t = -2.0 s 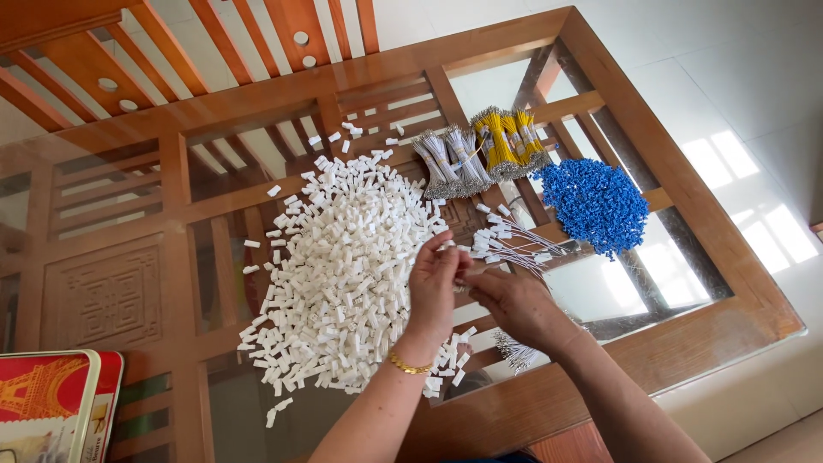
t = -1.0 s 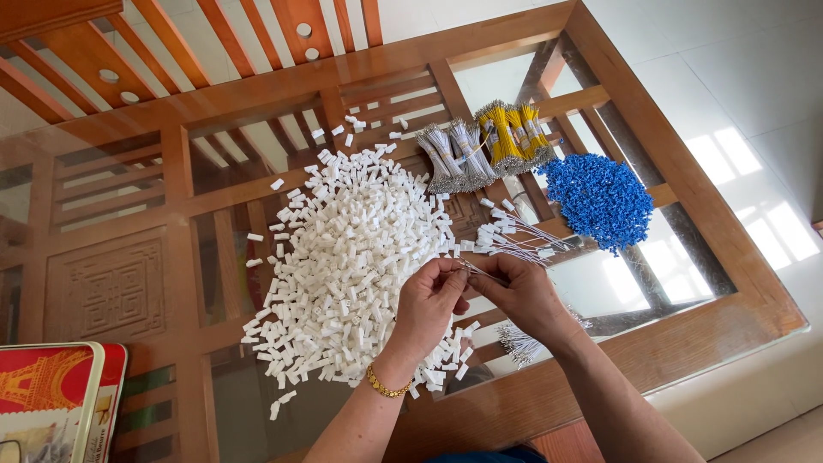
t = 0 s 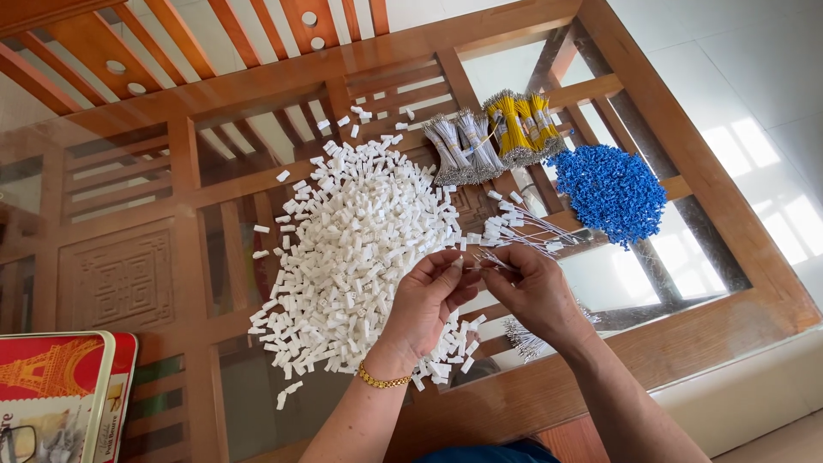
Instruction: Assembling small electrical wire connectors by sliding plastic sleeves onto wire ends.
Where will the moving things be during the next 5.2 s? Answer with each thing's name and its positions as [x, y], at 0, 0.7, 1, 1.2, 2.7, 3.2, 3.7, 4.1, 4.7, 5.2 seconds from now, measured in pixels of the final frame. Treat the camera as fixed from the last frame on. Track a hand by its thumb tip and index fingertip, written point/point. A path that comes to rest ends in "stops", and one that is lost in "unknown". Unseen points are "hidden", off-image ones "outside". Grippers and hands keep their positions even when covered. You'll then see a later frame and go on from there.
small bunch of white wires: [496, 262] [486, 267] [487, 267] [482, 272] [503, 258] [520, 237] [473, 262] [478, 271] [502, 273] [509, 263]
white plastic sleeve: hidden hidden hidden hidden hidden [452, 237] [430, 264] [434, 266] [442, 280] [466, 303]
left hand: [455, 267]/[459, 249] [447, 261]/[445, 261] [447, 260]/[444, 264] [454, 265]/[446, 271] [467, 245]/[459, 229] [462, 247]/[455, 227] [427, 269]/[425, 253] [431, 269]/[427, 258] [446, 284]/[451, 272] [470, 295]/[476, 301]
right hand: [485, 277]/[483, 263] [475, 276]/[478, 265] [478, 276]/[481, 263] [469, 280]/[475, 271] [477, 265]/[488, 264] [507, 245]/[502, 247] [451, 282]/[455, 272] [457, 279]/[459, 268] [502, 239]/[495, 243] [530, 229]/[521, 229]

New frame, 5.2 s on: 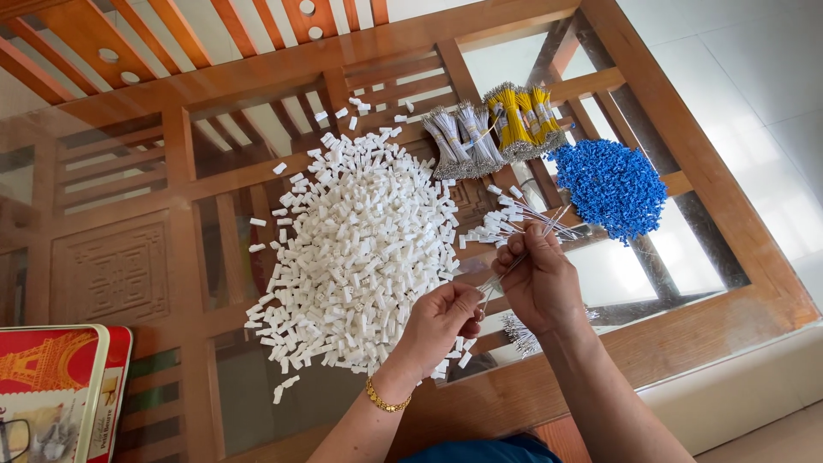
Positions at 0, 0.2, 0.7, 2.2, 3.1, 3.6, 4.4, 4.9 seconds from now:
small bunch of white wires: [517, 261] [520, 258] [503, 278] [486, 273] [487, 279] [519, 248] [534, 257] [518, 261]
pile of white plastic sleeves: [356, 255] [356, 255] [356, 255] [356, 255] [356, 255] [356, 255] [332, 244] [329, 257]
white plastic sleeve: [473, 301] [479, 306] [456, 291] [454, 270] [462, 278] [480, 241] hidden hidden
left hand: [477, 293]/[483, 299] [480, 307]/[488, 314] [462, 300]/[463, 304] [445, 271]/[448, 256] [456, 280]/[456, 270] [450, 245]/[455, 238] [420, 227]/[417, 221] [461, 253]/[461, 243]
right hand: [539, 227]/[530, 226] [539, 227]/[537, 232] [498, 278]/[484, 277] [473, 278]/[479, 271] [471, 284]/[479, 283] [493, 246]/[498, 241] [519, 256]/[525, 250] [503, 262]/[511, 263]

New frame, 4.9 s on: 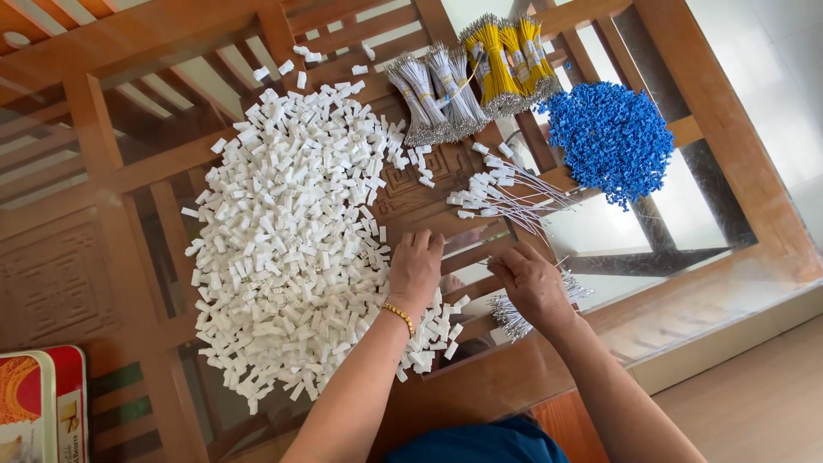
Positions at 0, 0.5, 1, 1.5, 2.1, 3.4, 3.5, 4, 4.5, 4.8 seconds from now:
small bunch of white wires: [504, 264] [495, 259] [475, 290] [475, 299] [463, 289] [491, 280] [496, 271] [478, 288] stops
white plastic sleeve: hidden [417, 264] [427, 275] [434, 281] [438, 279] [464, 250] [464, 250] hidden hidden hidden
left hand: [441, 251]/[439, 239] [423, 266]/[422, 251] [414, 278]/[415, 263] [420, 283]/[417, 272] [426, 278]/[421, 270] [435, 297]/[433, 288] [429, 307]/[426, 294] [434, 301]/[438, 286] [434, 300]/[441, 291] [423, 293]/[426, 279]
right hand: [487, 267]/[496, 266] [475, 268]/[476, 266] [459, 305]/[460, 292] [454, 304]/[466, 298] [449, 299]/[466, 296] [467, 284]/[476, 292] [477, 271]/[485, 273] [461, 302]/[461, 304] [453, 309]/[454, 300] [472, 308]/[471, 306]

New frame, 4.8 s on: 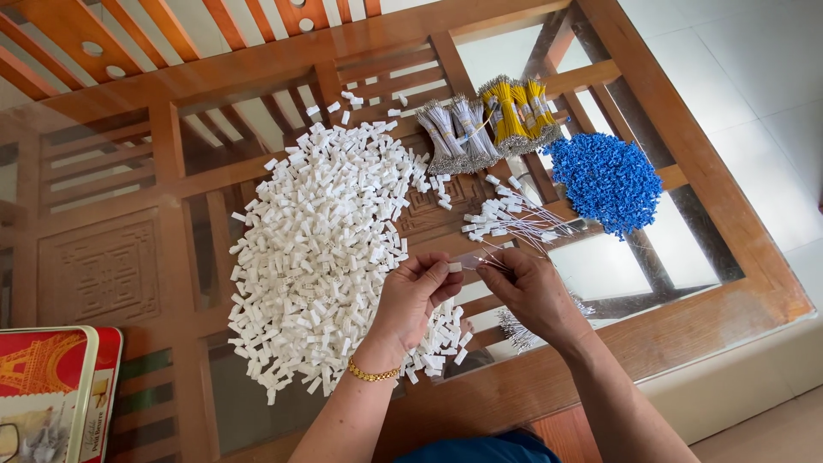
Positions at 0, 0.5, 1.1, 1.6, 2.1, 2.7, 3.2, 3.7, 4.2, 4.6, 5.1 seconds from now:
small bunch of white wires: [492, 261] [485, 256] [480, 263] [479, 263] [480, 259] [476, 263] [501, 251] [507, 253] [484, 260] [484, 264] [490, 265]
white plastic sleeve: [454, 266] [461, 263] [445, 259] [444, 258] [447, 258] [452, 262] [478, 241] hidden hidden hidden hidden
left hand: [442, 266]/[445, 257] [473, 277]/[484, 265] [440, 259]/[442, 255] [439, 259]/[443, 255] [441, 258]/[443, 254] [446, 263]/[446, 261] [416, 242]/[412, 237] [399, 240]/[397, 245] [453, 264]/[455, 257] [447, 264]/[457, 259] [443, 259]/[457, 252]
right hand: [485, 273]/[484, 274] [466, 260]/[463, 270] [466, 270]/[471, 268] [462, 271]/[472, 266] [465, 269]/[469, 266] [463, 269]/[469, 265] [490, 244]/[492, 242] [499, 251]/[495, 242] [470, 269]/[471, 266] [469, 274]/[471, 271] [478, 273]/[477, 271]

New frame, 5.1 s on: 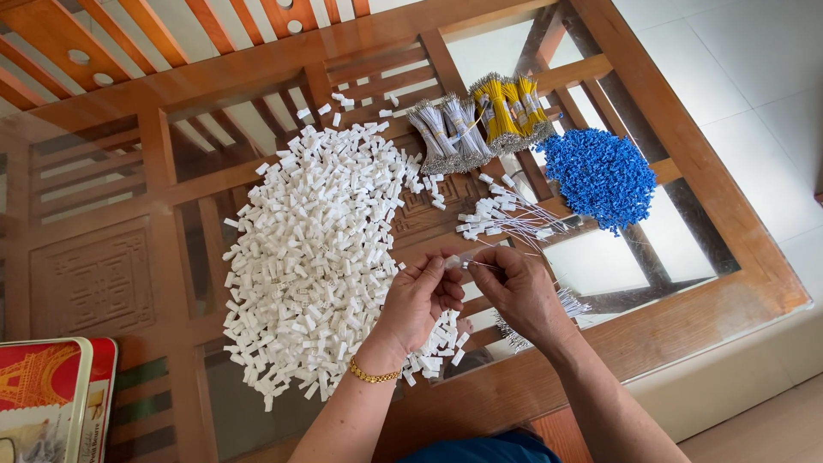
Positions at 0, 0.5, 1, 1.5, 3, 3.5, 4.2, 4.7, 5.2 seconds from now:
white plastic sleeve: [451, 261] [452, 264] [449, 266] [461, 240] hidden hidden hidden hidden hidden
white plastic sleeve: hidden hidden hidden hidden [438, 252] [443, 252] [446, 255] [469, 251] hidden
left hand: [439, 259]/[453, 251] [442, 266]/[454, 258] [433, 262]/[440, 260] [423, 244]/[414, 233] [429, 253]/[430, 241] [435, 255]/[435, 243] [442, 256]/[440, 245] [432, 254]/[428, 240] [428, 261]/[424, 252]
right hand: [474, 273]/[473, 270] [479, 271]/[478, 266] [468, 278]/[466, 271] [476, 244]/[475, 240] [463, 266]/[464, 264] [462, 263]/[462, 261] [458, 263]/[464, 264] [479, 241]/[482, 237] [508, 312]/[507, 289]

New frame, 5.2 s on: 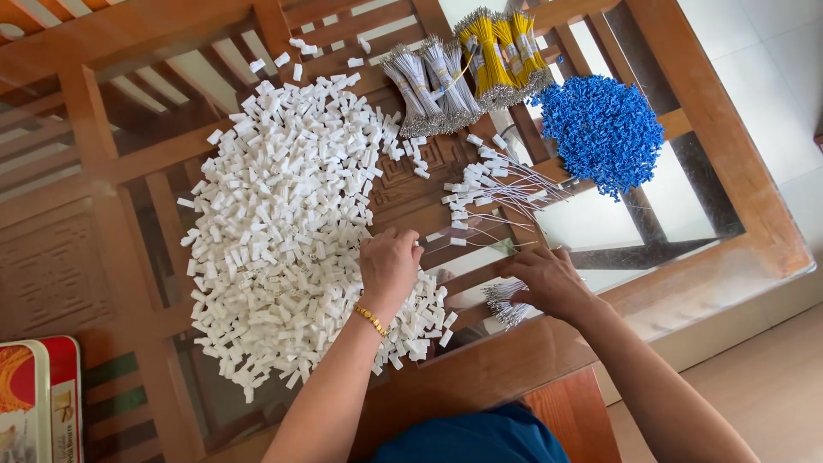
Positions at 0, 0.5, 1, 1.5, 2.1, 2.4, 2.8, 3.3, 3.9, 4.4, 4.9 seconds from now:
white plastic sleeve: hidden [428, 288] [439, 267] [430, 251] [430, 242] [441, 242] [445, 241] [453, 237] hidden hidden hidden
small bunch of white wires: hidden [514, 297] [497, 241] [467, 242] [473, 240] [477, 248] [476, 245] [472, 241] [516, 219] [482, 244] [457, 233]
left hand: [420, 250]/[415, 240] [432, 298]/[427, 276] [438, 272]/[440, 259] [421, 252]/[422, 237] [414, 243]/[411, 230] [425, 243]/[423, 232] [432, 244]/[426, 236] [448, 235]/[442, 232] [460, 237]/[455, 218] [460, 302]/[459, 297] [405, 293]/[410, 282]
right hand: [507, 302]/[505, 277] [501, 305]/[508, 298] [499, 255]/[498, 247] [468, 257]/[465, 256] [457, 263]/[467, 255] [458, 261]/[469, 248] [456, 261]/[462, 251] [462, 251]/[474, 248] [520, 220]/[523, 225] [480, 255]/[489, 250] [441, 241]/[442, 234]

